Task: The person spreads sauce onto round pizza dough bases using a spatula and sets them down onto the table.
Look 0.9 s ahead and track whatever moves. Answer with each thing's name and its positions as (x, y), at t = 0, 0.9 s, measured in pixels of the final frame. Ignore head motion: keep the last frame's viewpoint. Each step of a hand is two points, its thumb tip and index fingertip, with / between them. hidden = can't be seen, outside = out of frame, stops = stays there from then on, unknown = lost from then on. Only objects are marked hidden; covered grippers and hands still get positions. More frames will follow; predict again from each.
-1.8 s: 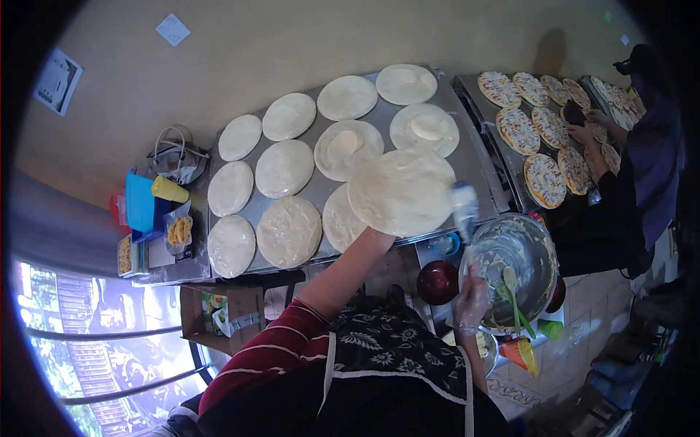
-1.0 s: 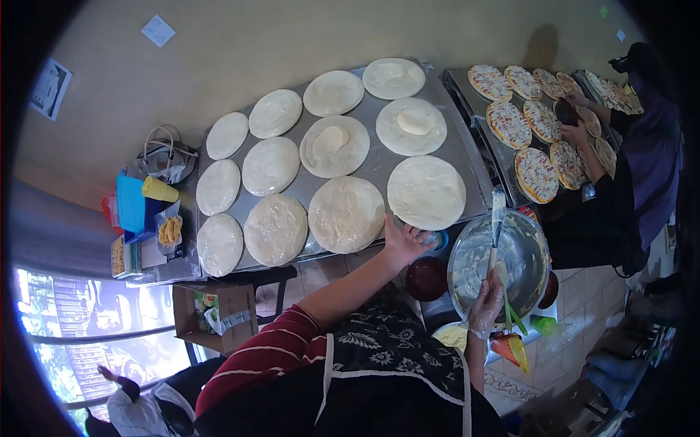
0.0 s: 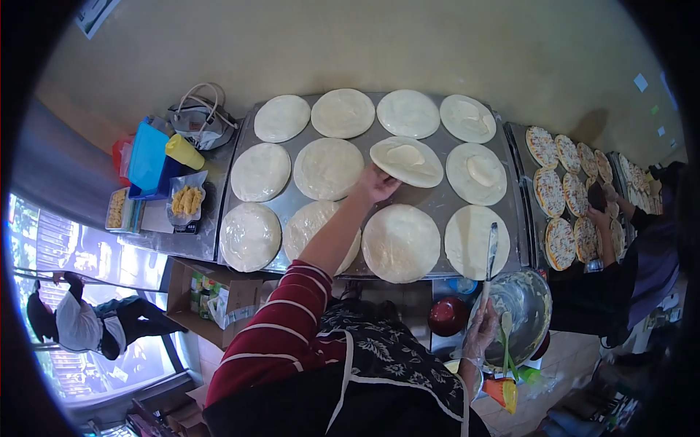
black spatula with wooden handle: (490, 262) (377, 184)
round pizza dough base: (407, 162) (363, 179)
left hand: (373, 160)/(388, 161) (347, 166)/(363, 158)
right hand: (479, 312)/(490, 301) (401, 224)/(399, 213)

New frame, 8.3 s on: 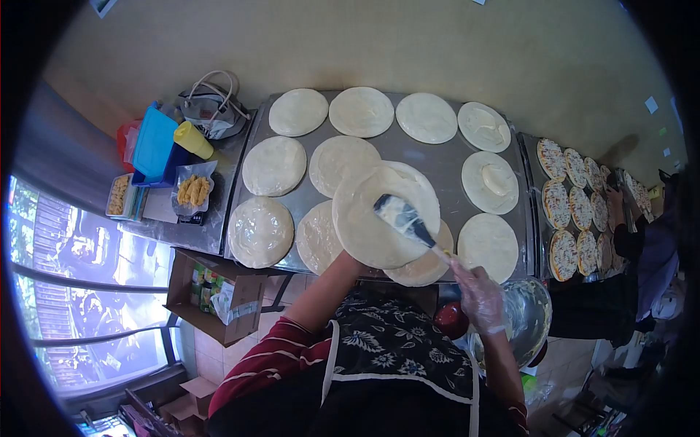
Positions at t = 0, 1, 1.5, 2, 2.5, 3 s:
black spatula with wooden handle: (424, 237) (438, 192) (441, 177) (446, 215) (425, 242) (452, 201)
right hand: (463, 282)/(455, 263) (482, 233)/(474, 214) (485, 217)/(473, 198) (488, 257)/(483, 241) (472, 273)/(467, 258) (477, 240)/(474, 225)

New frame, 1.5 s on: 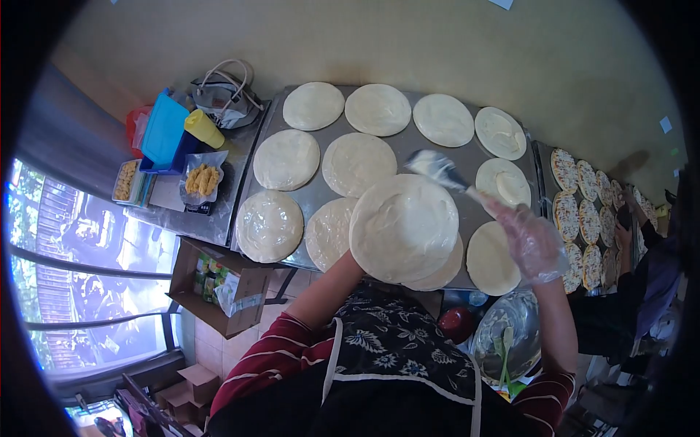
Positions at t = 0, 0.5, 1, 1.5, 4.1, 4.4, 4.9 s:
black spatula with wooden handle: (459, 185) (461, 224) (438, 250) (467, 209) (419, 243) (450, 232) (454, 227)
right hand: (500, 229)/(490, 209) (500, 270)/(496, 253) (482, 284)/(479, 269) (488, 250)/(487, 235) (445, 271)/(430, 283) (465, 278)/(460, 267) (468, 273)/(475, 257)

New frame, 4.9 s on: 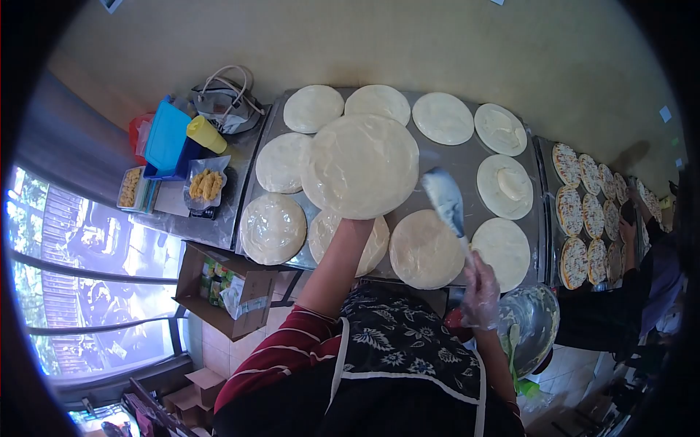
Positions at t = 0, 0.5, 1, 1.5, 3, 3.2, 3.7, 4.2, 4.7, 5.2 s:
black spatula with wooden handle: (455, 224) (444, 225) (475, 211) (468, 215) (527, 198) (530, 216) (534, 222) (567, 253) (538, 247) (489, 208)
round pizza dough base: hidden hidden hidden hidden (434, 194) (442, 180) (446, 171) stops
round pizza dough base: (504, 187) (504, 187) (504, 187) (504, 187) (504, 187) (504, 187) (504, 187) (504, 187) (505, 181) (473, 194)
right hand: (470, 270)/(477, 253) (462, 265)/(466, 249) (482, 258)/(487, 241) (488, 258)/(492, 242) (543, 244)/(549, 231) (543, 264)/(548, 252) (540, 271)/(544, 260) (554, 292)/(552, 286) (532, 290)/(532, 280) (505, 251)/(504, 239)

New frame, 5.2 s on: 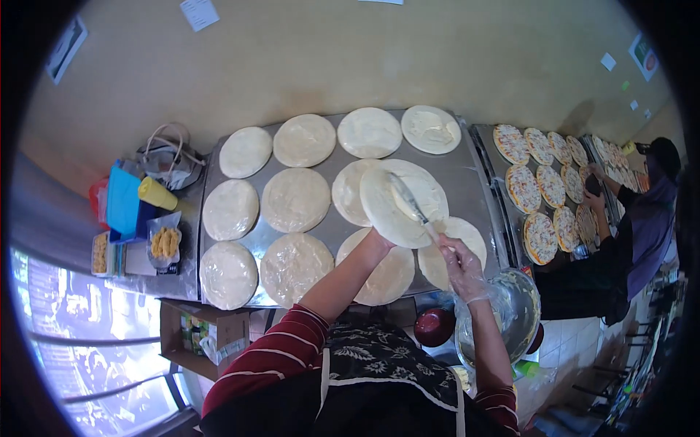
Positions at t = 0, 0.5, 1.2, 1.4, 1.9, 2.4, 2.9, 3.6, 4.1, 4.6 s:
black spatula with wooden handle: (419, 214) (412, 223) (389, 237) (401, 227) (395, 239) (375, 268) (389, 253) (404, 227) (395, 227) (411, 217)
round pizza dough base: (404, 203) (377, 209) (335, 218) (339, 219) (331, 211) (314, 204) (316, 206) (343, 243) hidden hidden
right hand: (445, 253)/(442, 242) (444, 273)/(433, 251) (421, 278)/(411, 261) (434, 275)/(421, 253) (425, 283)/(423, 266) (420, 309)/(413, 299) (422, 296)/(416, 281) (433, 274)/(429, 256) (426, 267)/(422, 249) (428, 262)/(430, 245)

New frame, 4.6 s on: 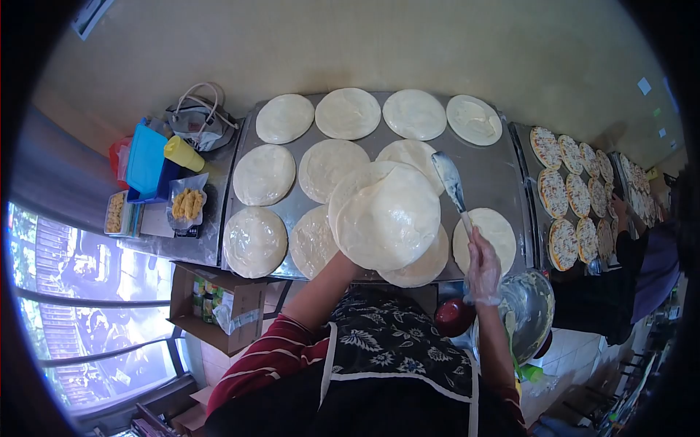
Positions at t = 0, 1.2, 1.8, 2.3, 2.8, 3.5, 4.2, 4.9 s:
black spatula with wooden handle: (458, 201) (445, 230) (437, 226) (409, 242) (452, 209) (433, 223) (419, 218) (397, 226)
round pizza dough base: hidden hidden hidden hidden hidden (389, 240) (386, 238) (374, 231)
right hand: (470, 248)/(474, 231) (467, 274)/(466, 257) (463, 282)/(457, 255) (454, 283)/(447, 260) (472, 262)/(476, 239) (472, 276)/(464, 254) (465, 270)/(456, 245) (454, 282)/(433, 250)

